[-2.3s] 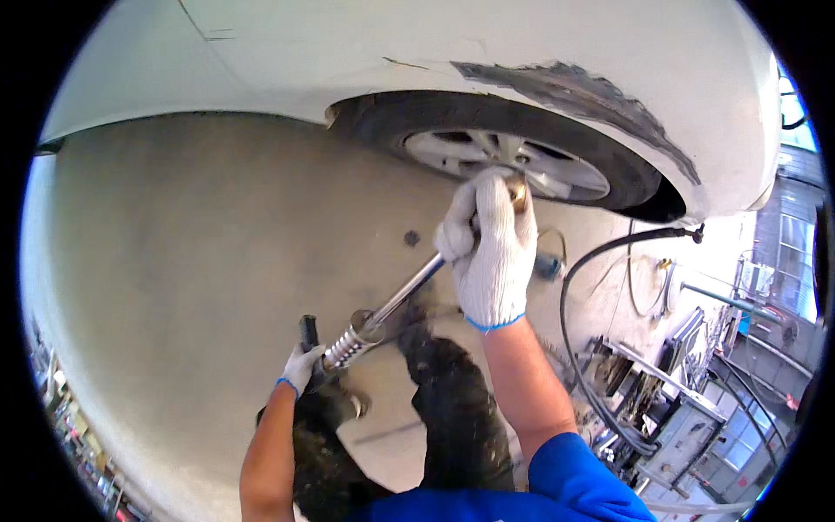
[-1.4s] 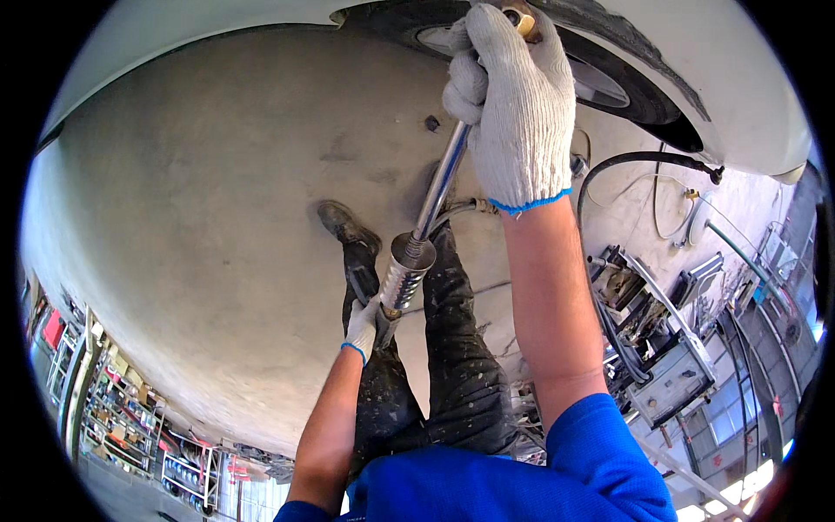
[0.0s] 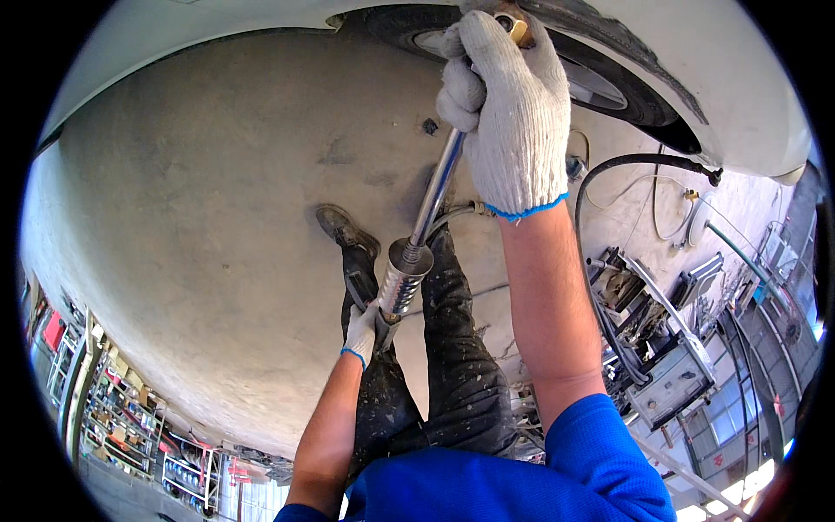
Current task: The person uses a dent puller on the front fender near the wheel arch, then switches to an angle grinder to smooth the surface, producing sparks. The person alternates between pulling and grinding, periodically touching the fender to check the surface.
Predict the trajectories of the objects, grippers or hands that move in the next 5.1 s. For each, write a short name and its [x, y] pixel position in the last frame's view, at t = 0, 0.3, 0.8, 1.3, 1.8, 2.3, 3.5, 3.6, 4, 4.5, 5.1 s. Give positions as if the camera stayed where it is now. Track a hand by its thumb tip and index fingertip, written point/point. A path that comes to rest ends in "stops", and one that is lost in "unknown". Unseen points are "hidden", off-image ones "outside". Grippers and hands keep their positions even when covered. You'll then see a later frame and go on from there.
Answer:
right hand: [480, 35]/[480, 32] [481, 38]/[481, 35] [480, 38]/[480, 35] [478, 37]/[477, 35] [478, 35]/[476, 34] [445, 72]/[452, 70] [399, 170]/[413, 154] [473, 29]/[471, 29] outside/[454, 18] [437, 8]/[445, 34] [451, 7]/[454, 32]

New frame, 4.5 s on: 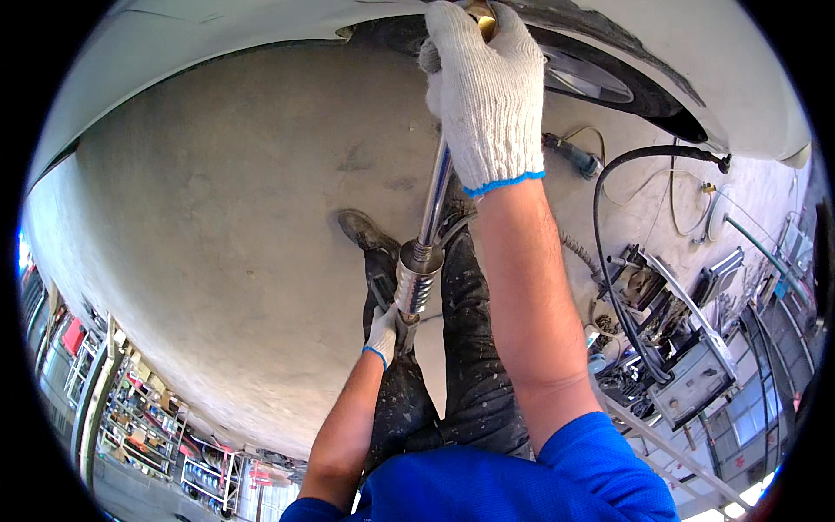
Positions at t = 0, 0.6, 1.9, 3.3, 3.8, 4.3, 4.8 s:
right hand: [431, 16]/[442, 39] [443, 14]/[450, 37] [394, 200]/[397, 203] [449, 22]/[447, 37] [448, 19]/[448, 33] [445, 13]/[447, 28] [446, 11]/[449, 26]

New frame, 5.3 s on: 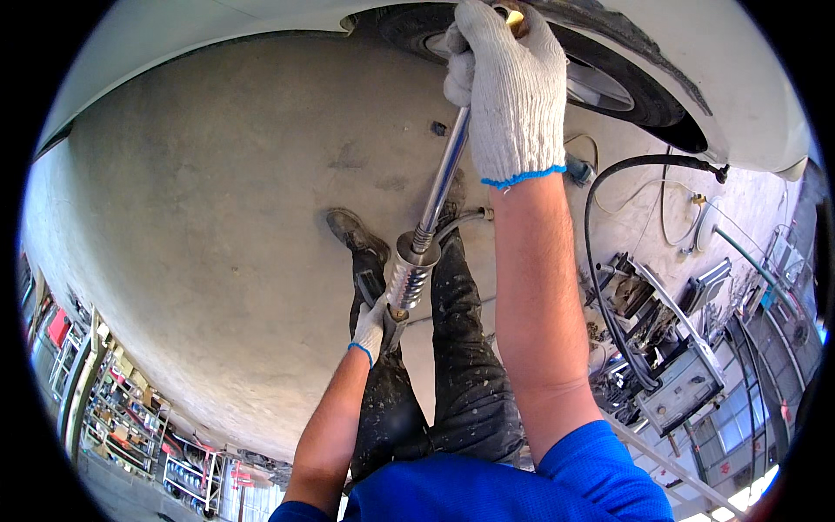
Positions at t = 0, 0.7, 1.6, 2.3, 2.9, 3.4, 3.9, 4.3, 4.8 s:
right hand: outside/[466, 17] [401, 162]/[414, 151] outside/[447, 3] [461, 10]/[457, 29] [460, 6]/[458, 26] outside/[462, 22] [384, 195]/[387, 193] [369, 221]/[379, 217] outside/[439, 3]

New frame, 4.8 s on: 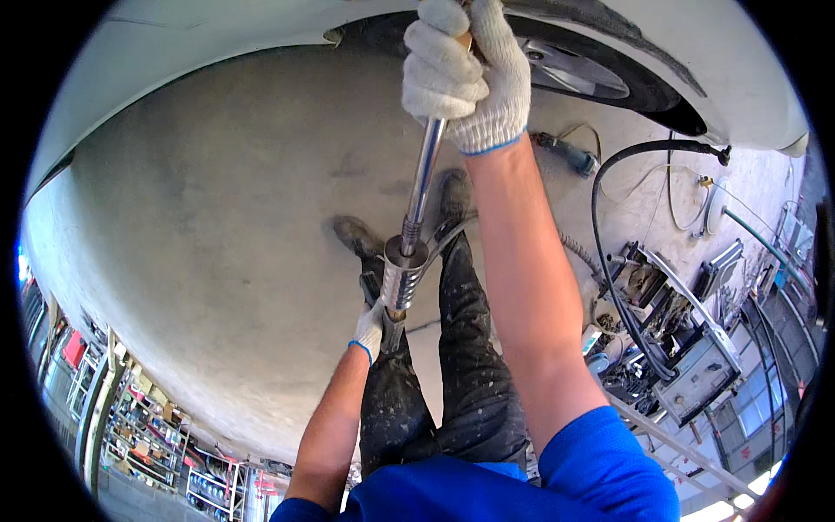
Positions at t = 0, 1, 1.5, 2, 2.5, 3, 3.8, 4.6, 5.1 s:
right hand: outside/[407, 9] [419, 5]/[433, 21] [418, 6]/[432, 22] [419, 7]/[431, 21] [417, 5]/[429, 20] [409, 29]/[418, 45] [382, 102]/[391, 107] outside/[407, 10] [409, 23]/[423, 35]

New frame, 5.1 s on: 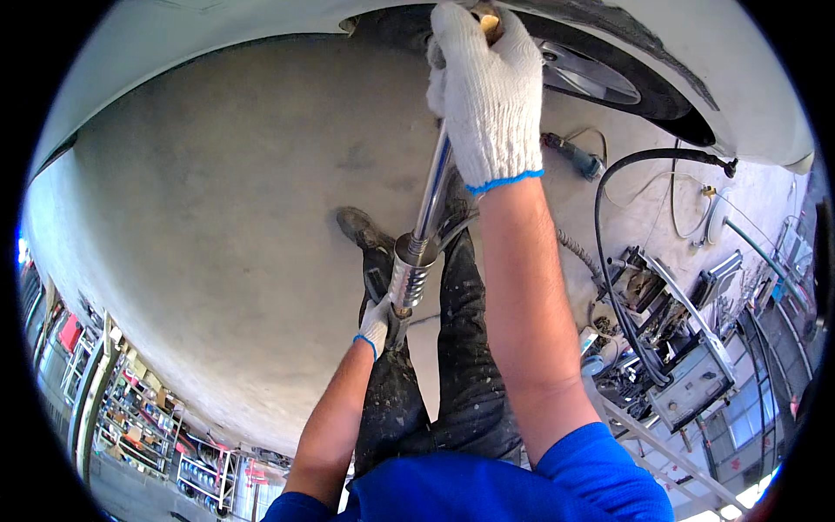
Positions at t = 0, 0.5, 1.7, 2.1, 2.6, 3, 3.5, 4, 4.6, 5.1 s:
right hand: [435, 18]/[446, 31] [438, 11]/[448, 23] [383, 224]/[393, 219] [396, 193]/[406, 188] outside/[423, 2] [431, 12]/[445, 21] [440, 2]/[451, 13] [440, 1]/[449, 13] [424, 76]/[433, 83] [411, 105]/[413, 113]

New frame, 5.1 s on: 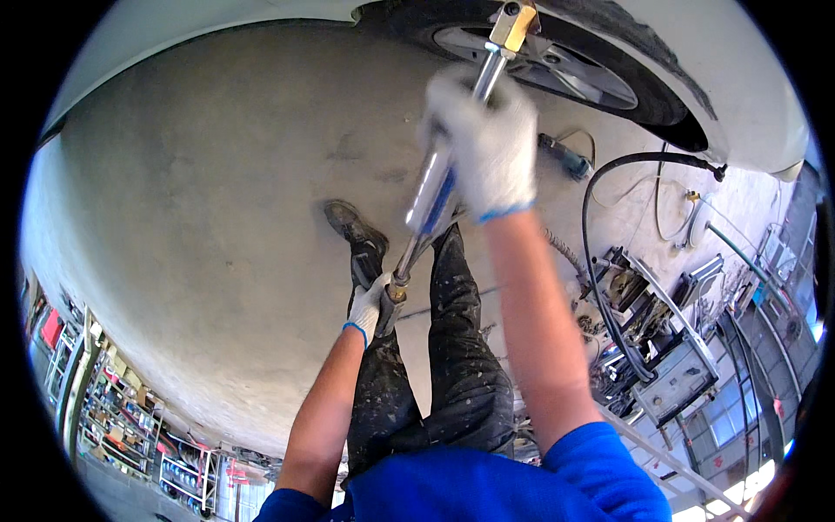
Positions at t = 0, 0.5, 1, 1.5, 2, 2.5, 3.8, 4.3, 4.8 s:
slide hammer dent puller: [429, 202] [431, 196] [430, 208] [430, 204] [428, 203] [428, 203] [414, 193] [491, 205] [469, 150]
left hand: [386, 274]/[382, 279] [379, 279]/[381, 286] [383, 284]/[382, 289] [376, 281]/[381, 280] [376, 282]/[382, 285] [381, 280]/[380, 286] [368, 274]/[375, 277] [378, 247]/[358, 242] [392, 143]/[359, 136]
right hand: [434, 91]/[433, 100] outside [464, 26]/[470, 40] [470, 12]/[476, 28] [471, 10]/[477, 26] [474, 9]/[480, 26] outside/[462, 10] [604, 130]/[595, 136] [546, 142]/[550, 142]

